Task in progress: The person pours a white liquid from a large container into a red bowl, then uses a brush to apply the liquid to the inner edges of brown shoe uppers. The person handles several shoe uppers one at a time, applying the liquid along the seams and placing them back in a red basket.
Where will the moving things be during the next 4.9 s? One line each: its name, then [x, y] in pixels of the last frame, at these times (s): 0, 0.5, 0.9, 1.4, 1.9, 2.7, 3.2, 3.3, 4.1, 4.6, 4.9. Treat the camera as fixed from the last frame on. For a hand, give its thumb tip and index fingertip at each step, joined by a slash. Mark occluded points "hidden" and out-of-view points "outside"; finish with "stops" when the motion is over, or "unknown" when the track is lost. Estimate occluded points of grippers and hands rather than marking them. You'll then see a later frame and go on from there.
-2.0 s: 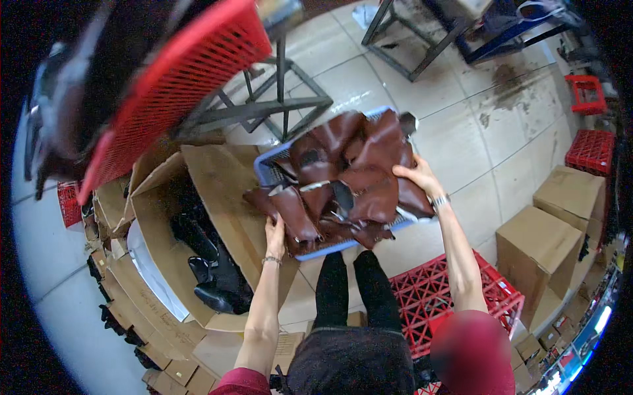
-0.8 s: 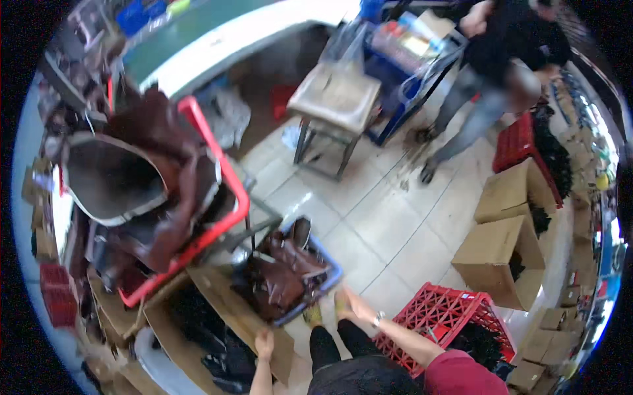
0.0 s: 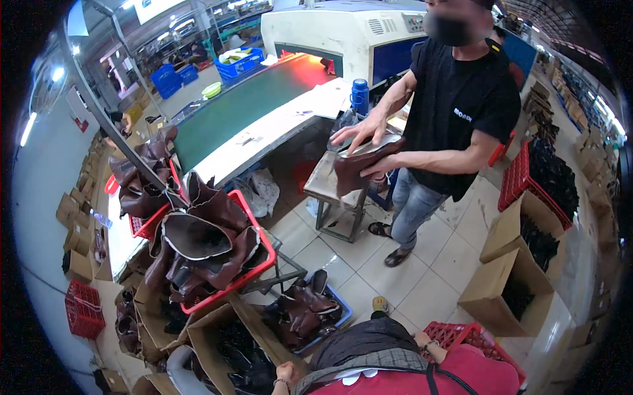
brown boot with white insole: [364, 164] [364, 164] [364, 164] [364, 164] [364, 164] [329, 95] [302, 97] [299, 100] hidden hidden hidden
left hand: [293, 362]/[295, 360] [347, 309]/[344, 306] [325, 282]/[324, 280] [318, 203]/[317, 201] [311, 142]/[316, 147] [311, 100]/[331, 102] [315, 91]/[327, 96] [322, 95]/[331, 100] [309, 107]/[312, 107] [256, 99]/[253, 98] [260, 125]/[258, 124]
right hand: [408, 340]/[409, 338] [426, 281]/[426, 278] [410, 269]/[409, 268] [395, 242]/[394, 242] [399, 243]/[399, 244] [370, 252]/[371, 254] [370, 265]/[371, 270] [373, 256]/[373, 261] [368, 238]/[372, 241] [371, 242]/[374, 246] [382, 215]/[386, 217]

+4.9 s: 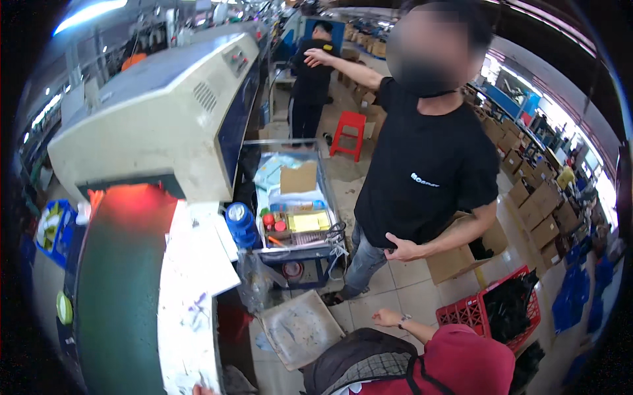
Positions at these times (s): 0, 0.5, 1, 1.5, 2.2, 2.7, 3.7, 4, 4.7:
brown boot with white insole: hidden outside outside outside outside outside outside outside [188, 371]
white cloth: [264, 342] [264, 342] [264, 342] [270, 347] [285, 360] [301, 359] [185, 355] stops
left hand: [202, 387]/[194, 385] [267, 374]/[268, 371] [283, 344]/[274, 343] [287, 357]/[282, 355] [293, 372]/[282, 366] [300, 370]/[291, 363] outside outside [229, 381]/[175, 368]
right hand: [374, 326]/[374, 322] [304, 318]/[307, 315] [308, 319]/[310, 317] [303, 323]/[300, 319] [326, 339]/[313, 322] [294, 358]/[280, 347] [212, 372]/[192, 363] [194, 388]/[176, 371] [221, 394]/[180, 360]

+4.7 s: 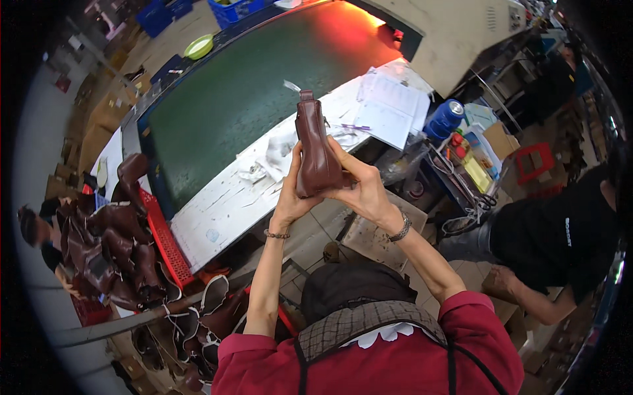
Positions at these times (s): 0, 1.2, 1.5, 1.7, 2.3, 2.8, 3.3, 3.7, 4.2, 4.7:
brown boot with white insole: [316, 153] [461, 279] [467, 291] [467, 293] [459, 293] [400, 269] [296, 227] [265, 235] [255, 166] [248, 160]
purple-handled brush: [356, 127] [356, 127] [356, 127] [356, 127] [356, 127] [356, 127] [356, 127] [356, 127] [343, 131] [295, 104]
left hand: [326, 196]/[298, 143] [414, 347]/[414, 252] [415, 356]/[426, 253] [415, 359]/[425, 257] [419, 355]/[419, 255] [375, 299]/[376, 238] [319, 265]/[274, 217] [274, 260]/[261, 227] [258, 187]/[257, 170] [249, 170]/[244, 164]
right hand: [323, 196]/[332, 137] [453, 321]/[445, 254] [453, 335]/[458, 274] [452, 337]/[458, 273] [449, 345]/[457, 269] [409, 291]/[404, 210] [313, 227]/[303, 193] [277, 195]/[269, 178] [355, 130]/[348, 126] [307, 104]/[305, 100]

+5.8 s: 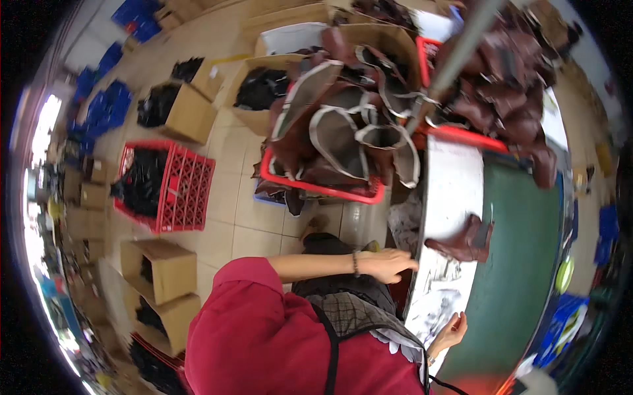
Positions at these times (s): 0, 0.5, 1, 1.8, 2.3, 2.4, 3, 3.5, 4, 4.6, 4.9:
left hand: [399, 274]/[418, 265] [228, 241]/[229, 224] [205, 231]/[205, 215] [149, 140]/[152, 130] [168, 76]/[172, 71] [171, 68]/[176, 65] outside outside outside outside outside
right hand: [455, 315]/[460, 314] [284, 231]/[284, 225] [319, 231]/[322, 231] [228, 159]/[233, 161] [240, 85]/[243, 89] [236, 60]/[240, 62] [248, 46]/[251, 49] outside [270, 2]/[269, 4] outside outside

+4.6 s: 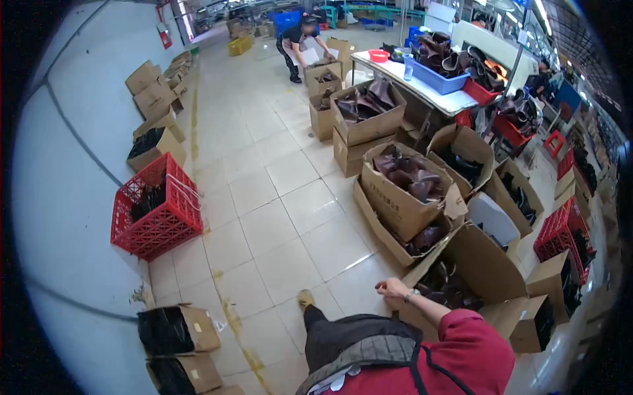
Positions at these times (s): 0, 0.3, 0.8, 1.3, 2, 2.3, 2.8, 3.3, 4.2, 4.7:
left hand: [325, 379]/[322, 373] [244, 299]/[244, 295] [245, 202]/[248, 202] [251, 158]/[253, 160] [266, 108]/[267, 109] [265, 101]/[266, 103] [280, 70]/[281, 72] [264, 79]/[265, 82] [298, 49]/[299, 51] [330, 42]/[333, 44]
right hand: [379, 293]/[378, 289] [361, 282]/[363, 282] [337, 209]/[339, 212] [318, 122]/[320, 125] [350, 75]/[347, 76] [347, 60]/[344, 61] [333, 57]/[333, 58] [325, 48]/[329, 48] [327, 53]/[326, 56] [328, 53]/[330, 56]

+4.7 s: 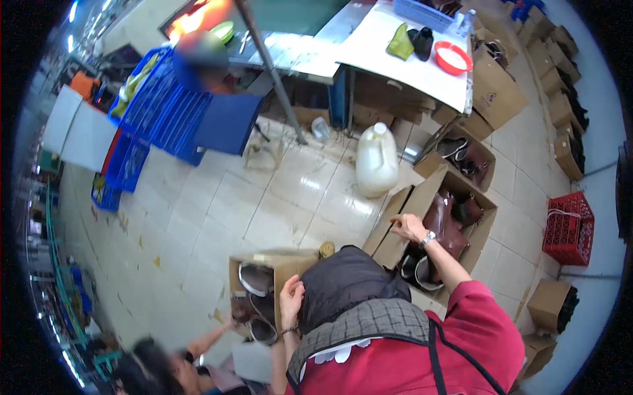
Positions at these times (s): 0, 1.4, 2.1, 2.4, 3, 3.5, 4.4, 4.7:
green shoe last: [401, 42] [403, 39] [392, 20] [392, 20] [392, 20] [392, 20] [392, 20] hidden
black ankle boot: [421, 42] [421, 42] [426, 43] [429, 41] [361, 5] [350, 20] [350, 20] hidden
red bowl: [452, 58] [452, 58] [452, 58] [452, 58] [452, 58] [454, 58] [334, 70] [319, 142]
white jug cap: [380, 128] hidden hidden hidden hidden hidden [421, 69] [423, 71]
left hand: [301, 287]/[297, 277] [397, 67]/[402, 51] [427, 51]/[420, 30] [427, 33]/[416, 23] [342, 6]/outside [441, 49]/[437, 51] [315, 79]/[306, 67] [304, 150]/[299, 142]
right hand: [394, 227]/[394, 220] [371, 139]/[375, 137] [367, 143]/[374, 139] [369, 143]/[371, 136] [364, 142]/[369, 139] [365, 145]/[367, 140] [416, 79]/[421, 64] [409, 103]/[415, 92]

